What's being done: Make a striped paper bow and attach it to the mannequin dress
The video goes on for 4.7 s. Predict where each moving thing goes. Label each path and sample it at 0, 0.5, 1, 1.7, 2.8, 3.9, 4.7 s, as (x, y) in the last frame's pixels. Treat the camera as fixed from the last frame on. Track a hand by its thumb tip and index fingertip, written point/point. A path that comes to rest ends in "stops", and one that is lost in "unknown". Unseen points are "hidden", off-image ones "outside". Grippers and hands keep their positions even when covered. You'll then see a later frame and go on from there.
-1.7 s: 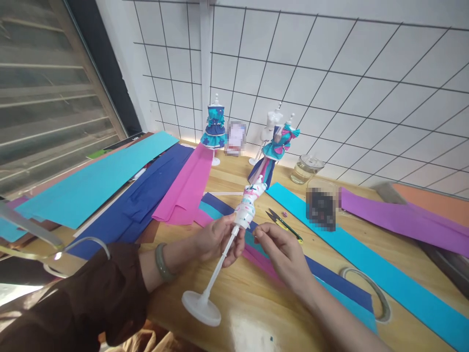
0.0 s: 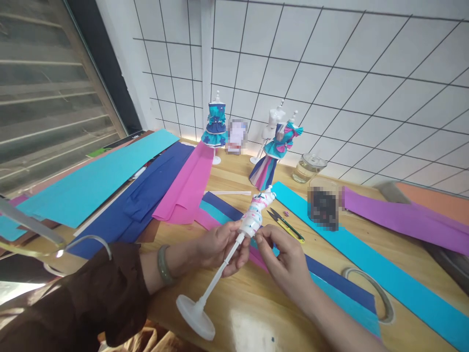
white miniature mannequin with tape scraps: (245, 232) (243, 227) (244, 232) (245, 231) (244, 230) (245, 234) (238, 224)
left hand: (242, 221)/(247, 248) (239, 217)/(245, 242) (242, 222)/(247, 246) (242, 220)/(249, 246) (242, 221)/(247, 245) (245, 222)/(251, 248) (237, 209)/(250, 220)
right hand: (259, 239)/(257, 248) (257, 235)/(251, 242) (258, 238)/(255, 247) (259, 235)/(252, 244) (256, 234)/(253, 243) (260, 239)/(255, 245) (260, 230)/(255, 237)

